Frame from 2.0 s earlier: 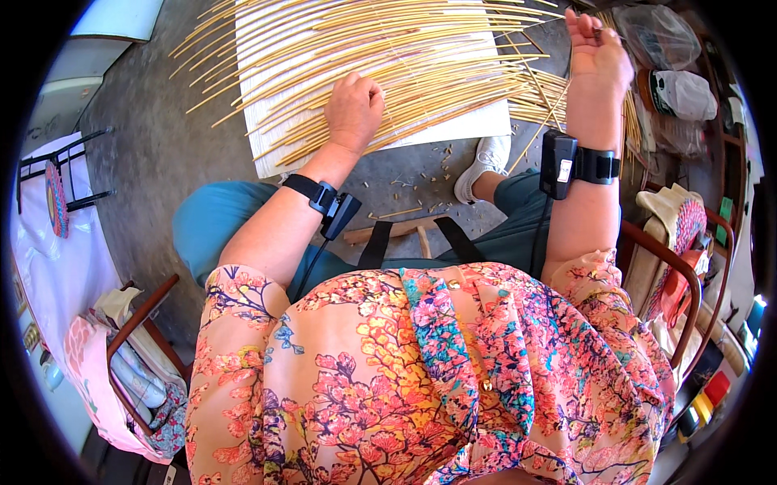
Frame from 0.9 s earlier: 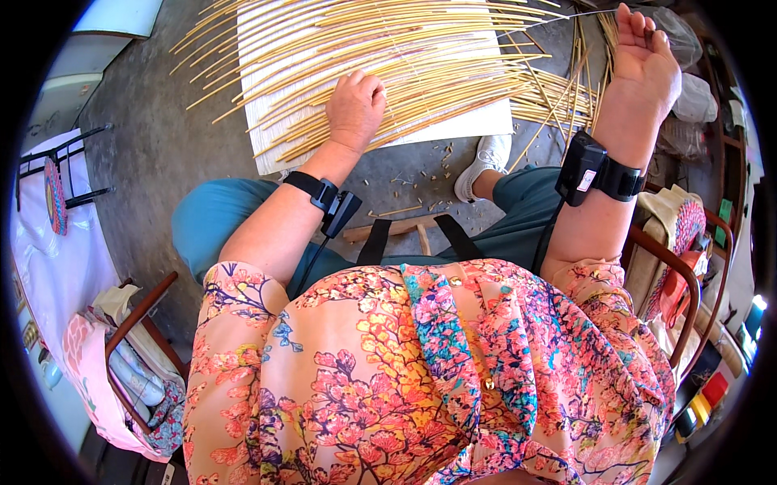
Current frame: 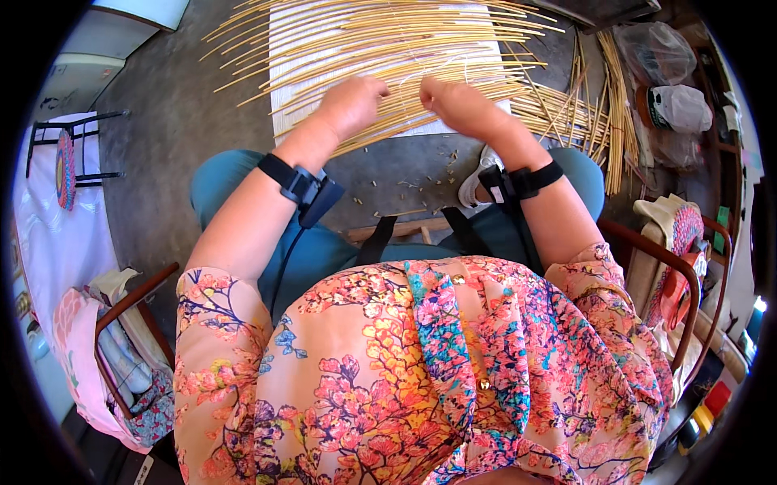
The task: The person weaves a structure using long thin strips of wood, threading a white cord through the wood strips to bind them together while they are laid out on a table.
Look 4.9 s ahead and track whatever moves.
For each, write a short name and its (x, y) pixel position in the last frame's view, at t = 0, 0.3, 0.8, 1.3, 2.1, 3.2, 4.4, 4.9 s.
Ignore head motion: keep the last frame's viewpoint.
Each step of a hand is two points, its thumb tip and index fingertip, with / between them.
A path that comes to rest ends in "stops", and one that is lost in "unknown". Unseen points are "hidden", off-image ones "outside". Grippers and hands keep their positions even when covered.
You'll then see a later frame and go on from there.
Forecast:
white cord: (439, 65) (437, 65) (440, 68) (446, 70) (452, 75) (453, 78) (487, 66) (489, 66)
left hand: (379, 98)/(381, 92) (393, 162)/(391, 97) (388, 174)/(400, 106) (392, 167)/(397, 107) (396, 139)/(392, 109) (405, 177)/(417, 131) (400, 157)/(410, 129) (398, 153)/(407, 129)
right hand: (429, 102)/(428, 99) (437, 127)/(430, 124) (435, 139)/(427, 136) (440, 133)/(429, 126) (436, 132)/(433, 127) (436, 121)/(437, 117) (605, 35)/(602, 33) (608, 35)/(604, 32)

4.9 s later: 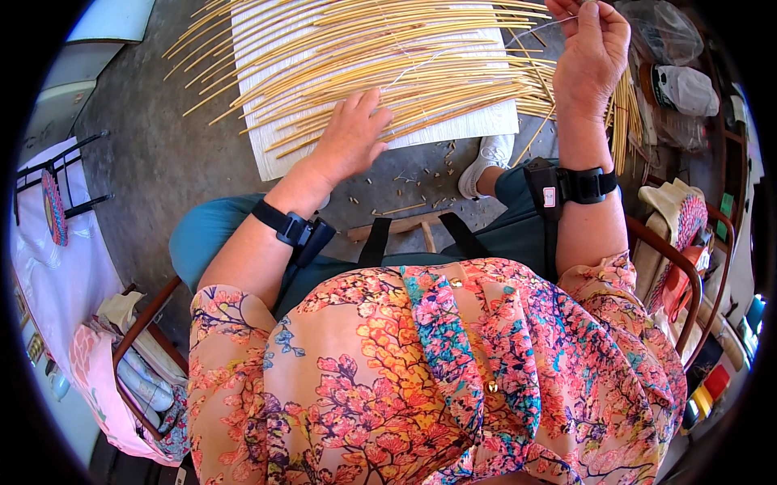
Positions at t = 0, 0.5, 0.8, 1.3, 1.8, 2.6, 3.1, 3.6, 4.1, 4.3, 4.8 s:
white cord: (467, 46) (516, 35) (411, 120) (412, 121) (405, 129) (383, 97) (374, 104) stops
left hand: (383, 143)/(389, 118) (363, 76)/(363, 74) (363, 78)/(363, 78) (356, 86)/(353, 86) (355, 97)/(352, 95) (358, 98)/(356, 93) (366, 93)/(361, 93) (368, 95)/(366, 97) stops

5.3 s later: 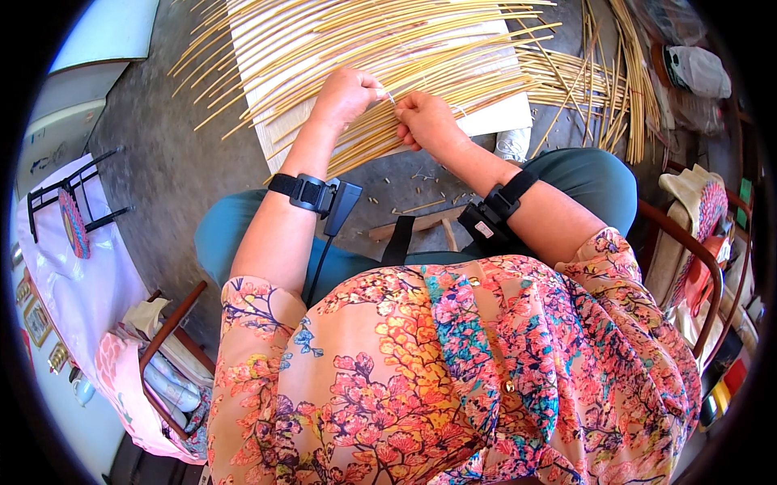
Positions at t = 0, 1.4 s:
white cord: (392, 99) (430, 104)
left hand: (384, 94)/(382, 96) (404, 88)/(397, 82)
right hand: (399, 112)/(397, 116) (398, 76)/(401, 71)

